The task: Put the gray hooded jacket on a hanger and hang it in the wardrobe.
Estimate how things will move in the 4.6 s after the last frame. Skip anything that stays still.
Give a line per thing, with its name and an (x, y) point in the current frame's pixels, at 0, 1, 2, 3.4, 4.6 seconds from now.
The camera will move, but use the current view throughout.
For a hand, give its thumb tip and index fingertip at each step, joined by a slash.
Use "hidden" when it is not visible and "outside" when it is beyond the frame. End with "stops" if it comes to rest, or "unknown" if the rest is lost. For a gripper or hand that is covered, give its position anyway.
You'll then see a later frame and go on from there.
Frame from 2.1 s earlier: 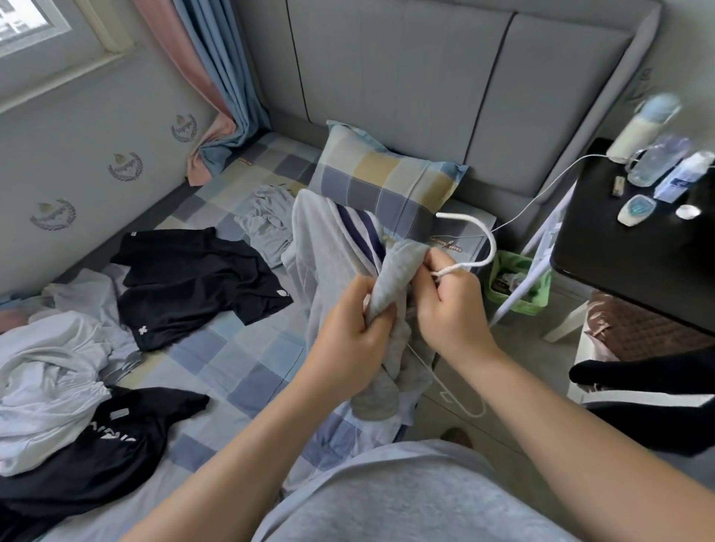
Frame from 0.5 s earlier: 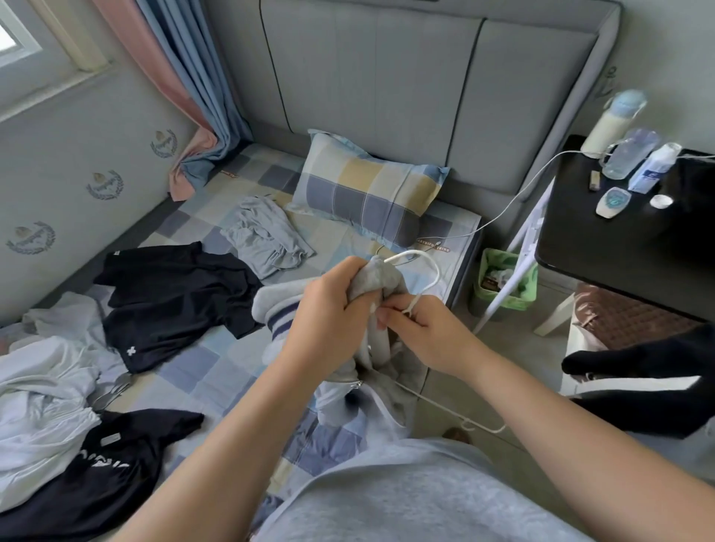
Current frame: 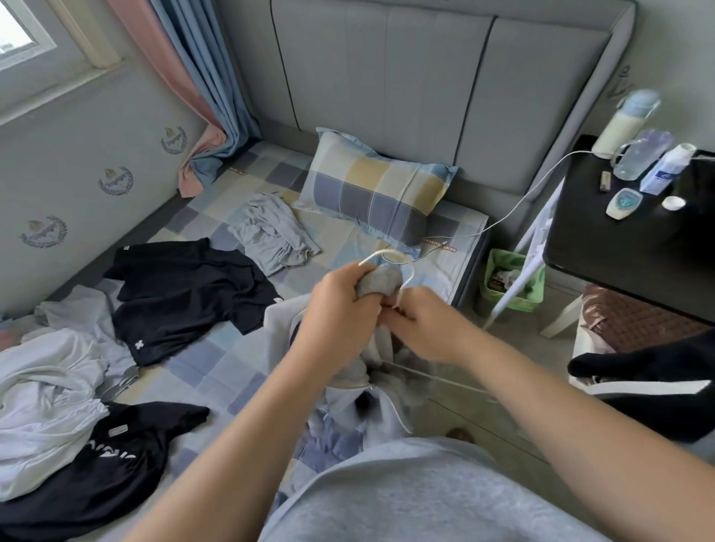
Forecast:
gray zip jacket with navy stripes: (357, 386) (350, 387) (347, 364) (387, 346) (393, 361)
white wire hanger: (397, 302) (364, 300) (327, 273) (355, 298) (386, 259)
left hand: (373, 289)/(385, 291) (364, 286)/(342, 315) (309, 265)/(285, 305) (354, 306)/(330, 326) (339, 259)/(344, 261)
right hand: (378, 306)/(381, 326) (391, 296)/(395, 314) (417, 343)/(425, 329) (431, 267)/(426, 267) (389, 262)/(392, 265)

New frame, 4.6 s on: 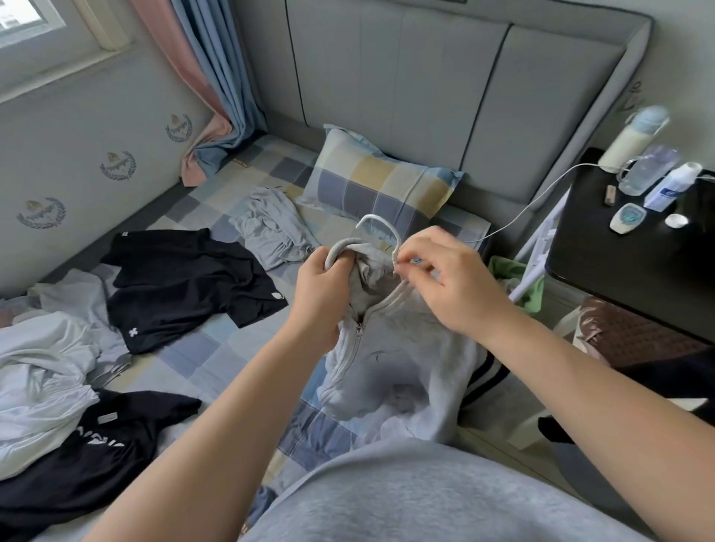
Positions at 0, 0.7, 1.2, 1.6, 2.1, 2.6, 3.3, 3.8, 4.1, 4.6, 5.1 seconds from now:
gray zip jacket with navy stripes: (397, 363) (389, 365) (402, 368) (398, 364) (397, 368) (386, 350) (366, 364) (364, 358) (362, 353) (394, 346) (493, 398)
white wire hanger: (395, 259) (390, 270) (427, 264) (409, 264) (407, 265) (449, 261) (439, 277) (342, 244) (323, 244) (334, 239) (513, 281)
left hand: (348, 257)/(351, 260) (358, 268)/(374, 268) (361, 275)/(355, 272) (342, 230)/(344, 237) (362, 262)/(366, 252) (292, 286)/(298, 264) (318, 280)/(335, 277) (290, 263)/(301, 270) (278, 265)/(290, 265) (301, 264)/(308, 276) (465, 279)/(490, 279)
right hand: (399, 263)/(401, 266) (390, 276)/(387, 281) (397, 269)/(403, 286) (389, 261)/(395, 281) (394, 265)/(404, 289) (413, 269)/(412, 292) (402, 280)/(400, 301) (450, 310)/(449, 262) (485, 281)/(480, 291) (534, 219)/(530, 246) (624, 358)/(615, 382)

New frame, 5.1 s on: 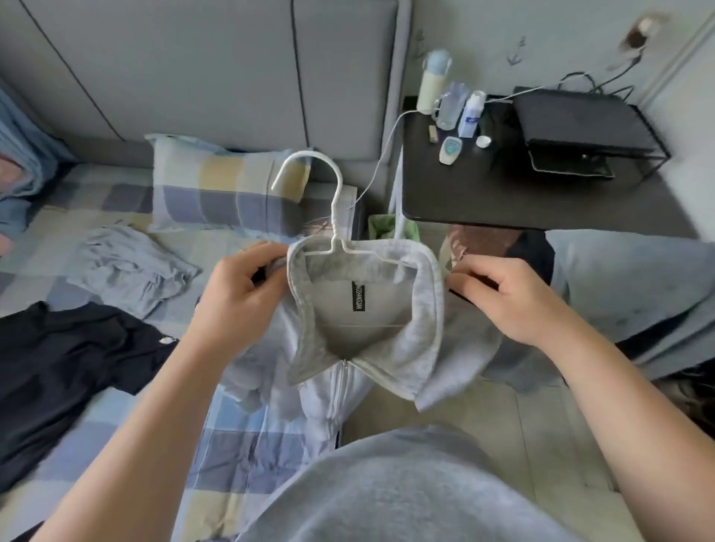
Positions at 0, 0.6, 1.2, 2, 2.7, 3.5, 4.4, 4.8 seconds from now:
gray zip jacket with navy stripes: (357, 358) (660, 456) outside outside outside hidden hidden hidden
white wire hanger: (338, 246) outside outside outside hidden hidden hidden hidden
left hand: (294, 261)/(315, 253) (620, 342)/(651, 344) outside outside unknown
right hand: (444, 276)/(446, 298) outside outside outside unknown

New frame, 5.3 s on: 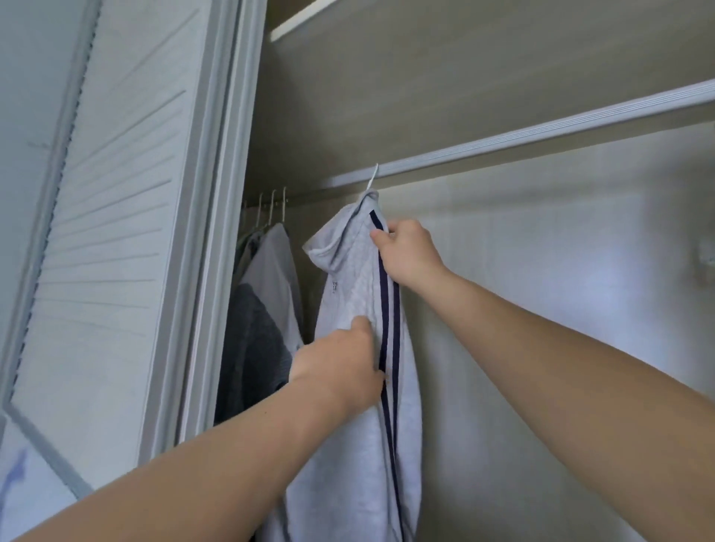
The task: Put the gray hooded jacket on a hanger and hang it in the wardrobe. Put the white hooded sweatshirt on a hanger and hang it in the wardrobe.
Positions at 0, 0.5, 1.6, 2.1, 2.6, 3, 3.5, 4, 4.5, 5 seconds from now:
gray zip jacket with navy stripes: (363, 425) (292, 379) (239, 498) hidden hidden hidden hidden hidden hidden hidden
white wire hanger: (370, 188) (314, 205) (236, 176) hidden hidden hidden hidden hidden hidden hidden
left hand: (374, 366)/(361, 343) (256, 362)/(271, 343) outside unknown
right hand: (377, 230)/(378, 250) (306, 247)/(310, 261) outside unknown

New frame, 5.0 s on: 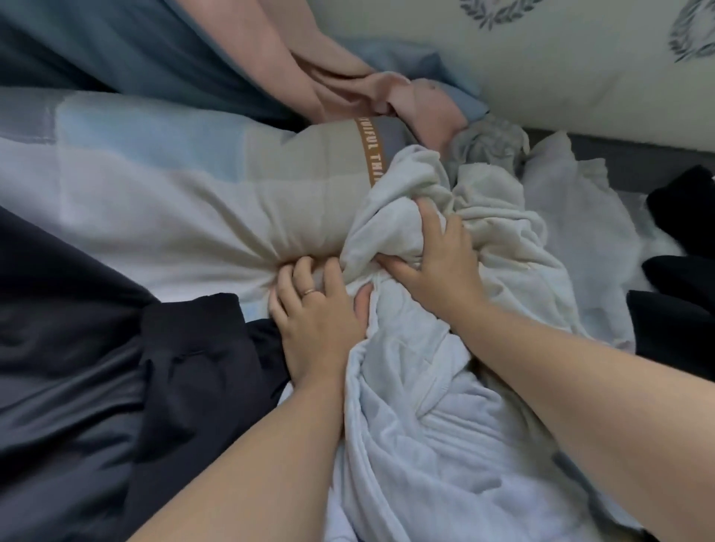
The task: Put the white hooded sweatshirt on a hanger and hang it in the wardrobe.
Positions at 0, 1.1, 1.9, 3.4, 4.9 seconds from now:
white hooded sweatshirt: (430, 358) (484, 510) outside hidden hidden
left hand: (359, 284)/(328, 273) outside outside unknown
right hand: (376, 252)/(418, 201) outside/(560, 519) outside unknown

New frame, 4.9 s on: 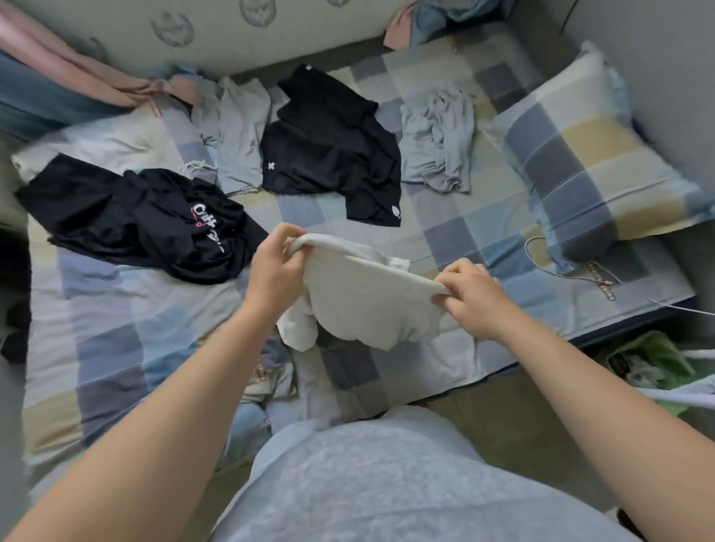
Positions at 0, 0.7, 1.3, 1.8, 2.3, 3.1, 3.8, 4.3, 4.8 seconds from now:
white hooded sweatshirt: (357, 291) (164, 329) (169, 293) (309, 331) (415, 297) (431, 316) (416, 279) (430, 298) (495, 285)
left hand: (302, 246)/(308, 245) (222, 328)/(210, 277) (94, 208)/(86, 218) (235, 155)/(263, 179) (401, 145)/(418, 164) (469, 274)/(467, 231) (401, 153)/(410, 171) (423, 221)/(400, 211) (446, 282)/(414, 226)
right hand: (434, 295)/(435, 302) (156, 181)/(142, 220) outside (401, 151)/(397, 141) (426, 272)/(425, 272) (444, 210)/(474, 232) (440, 281)/(446, 283) (466, 192)/(460, 216) (563, 117)/(507, 170)

